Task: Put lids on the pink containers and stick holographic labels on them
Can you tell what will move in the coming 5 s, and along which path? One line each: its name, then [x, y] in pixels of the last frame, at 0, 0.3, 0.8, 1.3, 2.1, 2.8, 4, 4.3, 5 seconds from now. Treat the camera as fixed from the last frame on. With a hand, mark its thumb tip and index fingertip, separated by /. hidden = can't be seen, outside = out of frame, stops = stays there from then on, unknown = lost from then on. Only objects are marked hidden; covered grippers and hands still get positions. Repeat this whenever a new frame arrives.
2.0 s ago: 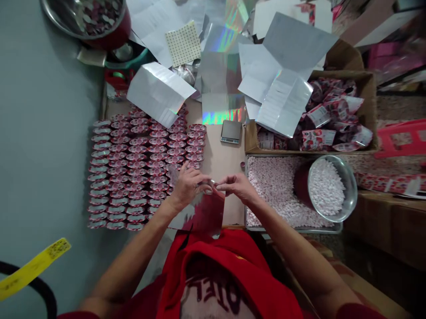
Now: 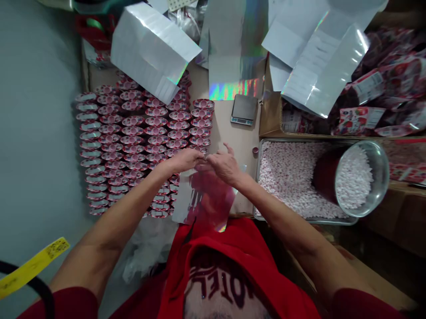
holographic label sheet: [206, 197] [205, 194] [209, 191] [240, 184] stops
holographic label strip: hidden hidden hidden hidden [211, 172] [185, 213] [197, 191] [197, 190] [194, 194]
left hand: [202, 162]/[202, 165] [195, 162]/[196, 157] [192, 154]/[188, 154] [211, 155]/[209, 156] [205, 161]/[205, 164] [164, 207]/[183, 208] [191, 188]/[190, 188] [192, 188]/[191, 188] [194, 217]/[194, 210]
right hand: [213, 161]/[209, 162] [214, 160]/[209, 163] [209, 157]/[211, 162] [229, 152]/[230, 153] [214, 175]/[212, 172] [190, 220]/[197, 219] [203, 190]/[207, 191] [204, 190]/[207, 191] [198, 195]/[211, 195]

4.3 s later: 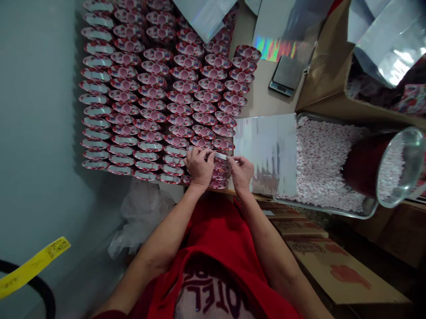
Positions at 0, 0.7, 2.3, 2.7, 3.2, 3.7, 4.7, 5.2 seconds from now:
holographic label sheet: [266, 154] [266, 154] [268, 156] [260, 156] [264, 156] [268, 159] [276, 153] [271, 157]
holographic label strip: hidden [225, 175] hidden hidden hidden hidden hidden [218, 164]
holographic label strip: hidden hidden hidden hidden hidden hidden [257, 155] [224, 184]
holographic label strip: hidden hidden hidden hidden hidden hidden [274, 169] [239, 206]
left hand: [214, 153]/[212, 154] [221, 180]/[217, 176] [240, 130]/[244, 127] [251, 121]/[251, 119] [261, 121]/[258, 122] [257, 122]/[255, 124] [257, 125]/[253, 129] [225, 183]/[221, 185]
right hand: [229, 156]/[229, 161] [226, 157]/[239, 162] [226, 164]/[234, 163] [281, 130]/[275, 126] [272, 123]/[268, 114] [269, 125]/[263, 114] [287, 154]/[281, 161] [240, 187]/[238, 189]

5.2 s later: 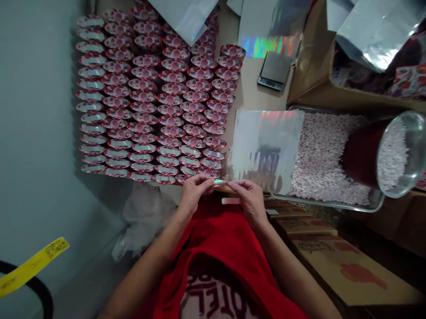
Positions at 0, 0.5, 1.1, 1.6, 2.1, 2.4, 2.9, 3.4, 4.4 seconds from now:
holographic label strip: [219, 183] [212, 172] [210, 172] [211, 170] [211, 170] [211, 170] [211, 170] hidden hidden
holographic label strip: [230, 201] hidden hidden [209, 193] [210, 183] [208, 182] hidden hidden hidden
left hand: [216, 180]/[212, 182] [200, 170]/[199, 169] [196, 168]/[188, 166] [204, 194]/[204, 194] [202, 181]/[200, 183] [202, 181]/[200, 182] [207, 169]/[206, 167] [254, 114]/[255, 114] [261, 118]/[255, 123]
right hand: [230, 183]/[230, 185] [215, 173]/[216, 175] [214, 172]/[227, 175] [208, 175]/[223, 180] [215, 182]/[227, 180] [216, 182]/[226, 179] [217, 181]/[226, 178] [286, 124]/[278, 118] [279, 114]/[272, 105]

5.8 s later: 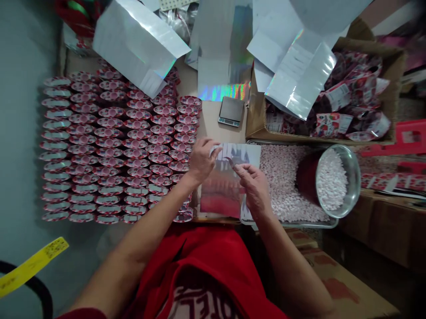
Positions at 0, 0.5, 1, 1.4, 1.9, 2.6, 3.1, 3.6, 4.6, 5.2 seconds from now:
holographic label strip: [228, 160] [212, 183] [194, 205] [180, 189] [182, 180] stops
holographic label strip: hidden hidden hidden hidden hidden hidden [187, 186] [182, 171] hidden [181, 167]
left hand: [223, 148]/[221, 145] [205, 173]/[209, 174] [189, 201]/[188, 201] [173, 189]/[174, 190] [175, 180]/[177, 181] [173, 177]/[167, 176] [182, 184]/[187, 186] [173, 169]/[172, 171] [185, 155]/[182, 154] [230, 144]/[229, 146]
right hand: [235, 167]/[238, 170] [215, 188]/[221, 190] [198, 207]/[205, 208] [187, 188]/[191, 192] [190, 179]/[193, 182] [186, 177]/[200, 174] [178, 172]/[194, 175] [184, 170]/[197, 164] [192, 163]/[199, 165] [237, 152]/[235, 141]

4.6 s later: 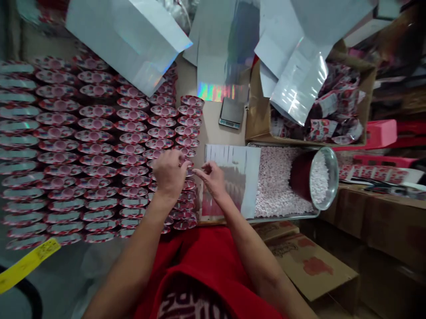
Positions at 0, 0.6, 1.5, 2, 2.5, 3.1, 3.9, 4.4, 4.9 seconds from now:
holographic label sheet: [230, 181] [231, 183] [231, 191] [231, 189] [229, 183] stops
holographic label strip: hidden hidden hidden [241, 168] [235, 199] [171, 219] [160, 190] [153, 194] [151, 193]
left hand: [189, 161]/[186, 160] [232, 147]/[230, 148] [232, 152]/[231, 153] [230, 152]/[229, 154] [212, 173]/[215, 181] [164, 217]/[166, 217] [152, 188]/[151, 188] [143, 191]/[141, 190] [152, 204]/[154, 204]
right hand: [197, 168]/[203, 169] [239, 155]/[236, 144] [240, 164]/[235, 151] [239, 176]/[237, 170] [240, 198]/[240, 200] [180, 215]/[184, 216] [169, 189]/[172, 192] [166, 186]/[178, 191] [158, 189]/[171, 190]

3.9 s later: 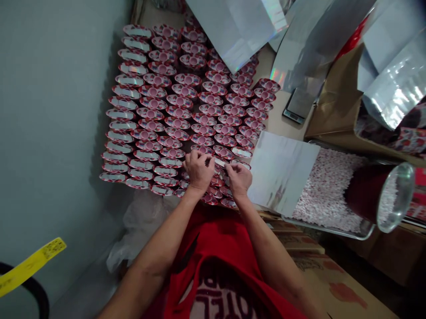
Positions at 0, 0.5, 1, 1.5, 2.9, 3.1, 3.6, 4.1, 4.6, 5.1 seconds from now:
holographic label sheet: [282, 173] [282, 173] [282, 173] [282, 173] [275, 176] [271, 176] [271, 174] [275, 176] stops
holographic label strip: hidden hidden [224, 170] [224, 152] hidden hidden hidden [224, 153] stops
holographic label strip: hidden hidden hidden hidden hidden hidden [315, 174] [279, 182] [202, 164] [196, 159]
left hand: [213, 159]/[211, 159] [210, 158]/[208, 157] [220, 170]/[217, 172] [216, 149]/[214, 150] [295, 140]/[292, 142] [294, 141]/[292, 142] [298, 139]/[297, 135] [277, 175]/[265, 175] [195, 162]/[193, 164] [188, 156]/[186, 157]
right hand: [227, 164]/[227, 168] [230, 159]/[237, 167] [230, 158]/[236, 163] [231, 153]/[238, 154] [312, 151]/[311, 140] [303, 151]/[303, 140] [319, 178]/[313, 178] [295, 187]/[287, 188] [212, 164]/[211, 167] [204, 160]/[205, 163]

